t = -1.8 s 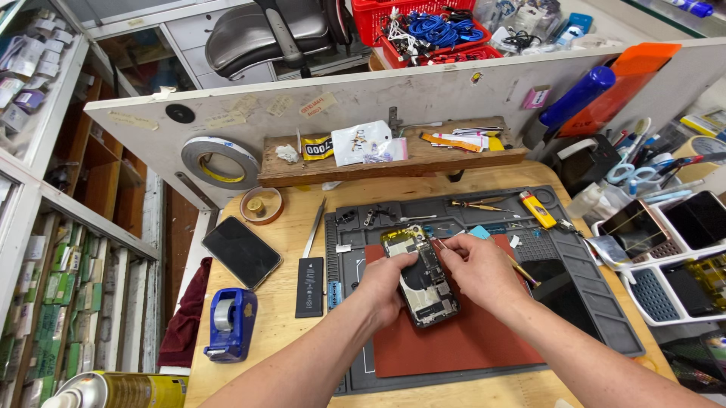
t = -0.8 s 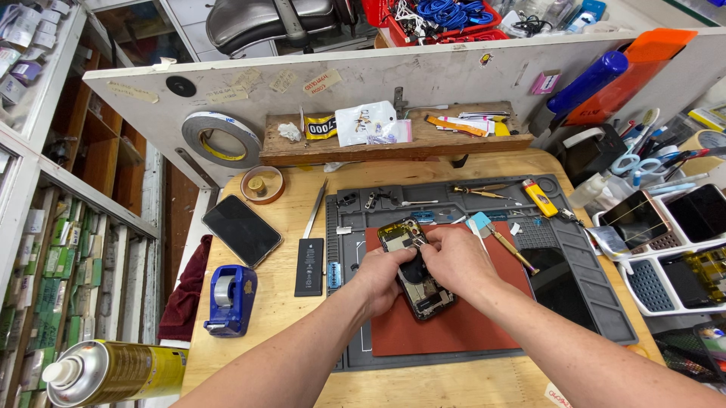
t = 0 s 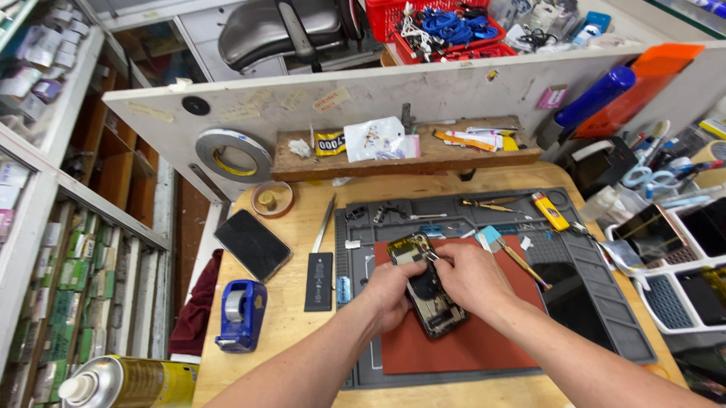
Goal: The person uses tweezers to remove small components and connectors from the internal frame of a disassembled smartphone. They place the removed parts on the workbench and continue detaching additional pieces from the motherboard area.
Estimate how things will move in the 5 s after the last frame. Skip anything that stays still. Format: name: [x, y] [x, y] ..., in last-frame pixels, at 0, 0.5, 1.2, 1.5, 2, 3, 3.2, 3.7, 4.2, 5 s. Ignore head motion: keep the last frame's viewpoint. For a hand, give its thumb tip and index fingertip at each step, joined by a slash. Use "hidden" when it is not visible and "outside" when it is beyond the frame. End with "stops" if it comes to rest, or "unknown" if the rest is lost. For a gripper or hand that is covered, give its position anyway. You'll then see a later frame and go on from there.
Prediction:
curved metal tweezers: [437, 258] [436, 258] [436, 258] [434, 257] [434, 258] [437, 262] [436, 260] [435, 261] [436, 259] [466, 281]
right hand: [437, 260]/[432, 254] [439, 262]/[436, 257] [440, 265]/[439, 260] [443, 266]/[444, 263] [440, 264]/[440, 259] [441, 269]/[439, 259] [442, 266]/[443, 262] [441, 265]/[439, 259] [442, 265]/[438, 259] [467, 289]/[462, 280]

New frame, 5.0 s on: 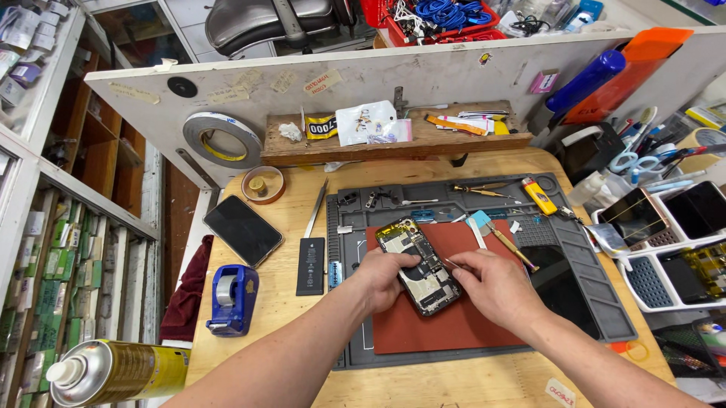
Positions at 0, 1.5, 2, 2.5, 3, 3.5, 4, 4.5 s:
curved metal tweezers: [456, 265] [450, 265] [450, 264] [464, 249] [451, 252] [437, 240] stops
right hand: [456, 273]/[452, 263] [454, 267]/[454, 261] [454, 268]/[453, 262] [449, 251]/[451, 248] [447, 250]/[440, 255] [439, 243]/[439, 239] stops

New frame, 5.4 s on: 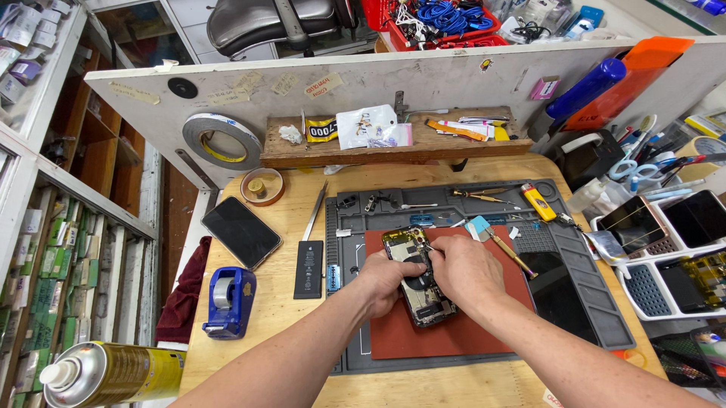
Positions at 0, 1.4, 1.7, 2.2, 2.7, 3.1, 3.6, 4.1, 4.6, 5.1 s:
disassembled smartphone frame: [420, 277] [418, 273] [415, 272] [414, 261] [412, 263] [415, 265] [415, 266] [412, 269] [415, 264] [407, 267]
curved metal tweezers: [431, 248] [443, 255] [457, 261] [454, 263] [452, 261] [456, 268] [457, 269] [450, 276] [446, 276] [440, 274]
left hand: [423, 265]/[422, 254] [406, 248]/[414, 247] [410, 255]/[412, 249] [415, 259]/[415, 250] [420, 264]/[421, 252] [422, 267]/[423, 257] [424, 276]/[426, 263] [422, 267]/[420, 260] [428, 275]/[426, 263] [423, 280]/[423, 265]
right hand: [434, 254]/[433, 252] [440, 257]/[441, 256] [442, 262]/[443, 259] [442, 266]/[439, 270] [439, 265]/[435, 269] [442, 269]/[436, 277] [444, 269]/[438, 278] [446, 280]/[445, 279] [444, 284]/[446, 282] [439, 278]/[436, 279]

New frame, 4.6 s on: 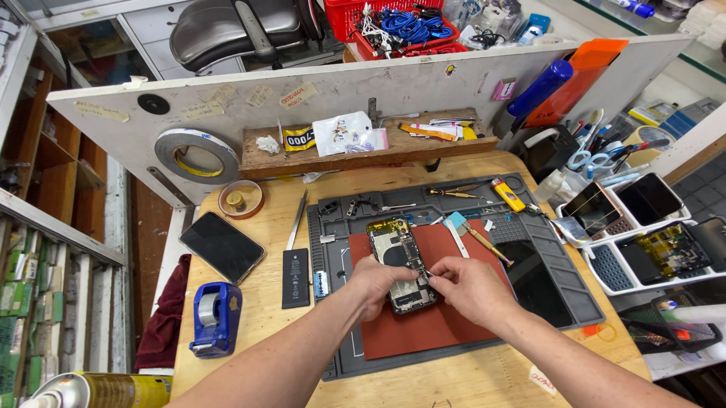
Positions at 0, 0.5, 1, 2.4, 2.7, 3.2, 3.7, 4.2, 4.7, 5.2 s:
disassembled smartphone frame: [402, 265] [395, 269] [402, 273] [402, 270] [400, 269] [395, 266] [396, 266] [383, 244] [384, 254] [383, 253]
curved metal tweezers: [432, 274] [425, 273] [427, 277] [428, 274] [428, 266] [424, 268] [423, 275] [421, 254] [423, 261] [409, 262]
left hand: [416, 275]/[412, 263] [411, 280]/[409, 266] [415, 281]/[414, 269] [413, 279]/[411, 264] [409, 278]/[409, 263] [405, 274]/[405, 263] [407, 275]/[406, 263] [400, 257]/[396, 243] [393, 270]/[391, 255] [393, 270]/[390, 255]
right hand: [431, 282]/[432, 280] [426, 277]/[423, 278] [428, 282]/[426, 279] [431, 279]/[434, 274] [433, 269]/[431, 266] [426, 277]/[424, 267] [427, 283]/[424, 275] [424, 264]/[418, 251] [430, 264]/[423, 255] [420, 267]/[411, 258]

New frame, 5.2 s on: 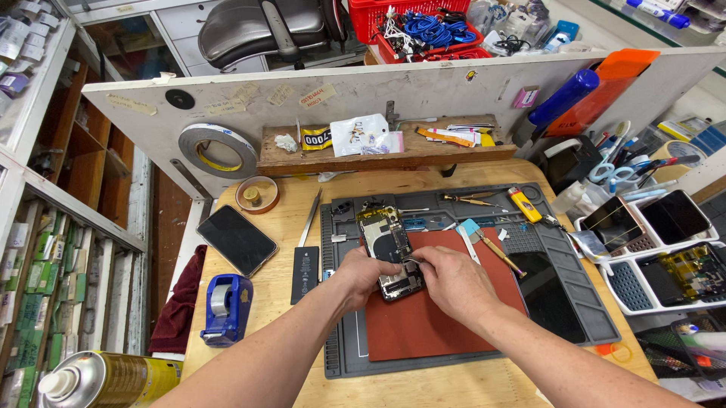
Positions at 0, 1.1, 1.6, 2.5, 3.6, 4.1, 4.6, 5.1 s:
disassembled smartphone frame: [390, 252] [386, 250] [389, 250] [402, 267] stops
curved metal tweezers: [415, 262] [412, 261] [413, 261] [436, 274] [477, 292] stops
flat metal pry tool: [470, 247] [470, 247] [470, 247] [470, 247] [480, 240] [468, 230] [442, 241] [430, 243]
left hand: [399, 269]/[397, 254] [392, 253]/[394, 254] [395, 254]/[397, 254] [392, 284]/[371, 260] [413, 292]/[418, 279] [415, 295]/[419, 280] [408, 296]/[419, 279] [410, 298]/[419, 282]
right hand: [425, 267]/[417, 258] [413, 269]/[413, 265] [412, 265]/[415, 261] [442, 279]/[432, 266] [470, 262]/[473, 252] [449, 236]/[449, 236] [430, 240]/[428, 243] [426, 252]/[425, 250]

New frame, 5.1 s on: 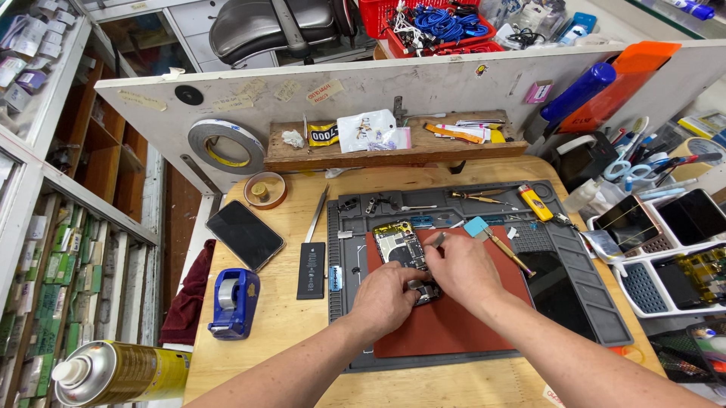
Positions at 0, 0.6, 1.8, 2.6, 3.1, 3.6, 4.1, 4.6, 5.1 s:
flat metal pry tool: [434, 241] [449, 239] [439, 226] hidden hidden hidden hidden hidden [430, 222]
right hand: [432, 249]/[431, 248] [435, 241]/[432, 247] [431, 231]/[423, 227] [419, 256]/[416, 245] [415, 254]/[410, 243] [414, 254]/[408, 244] [417, 257]/[412, 246] [421, 259]/[412, 245] [418, 232]/[415, 228]

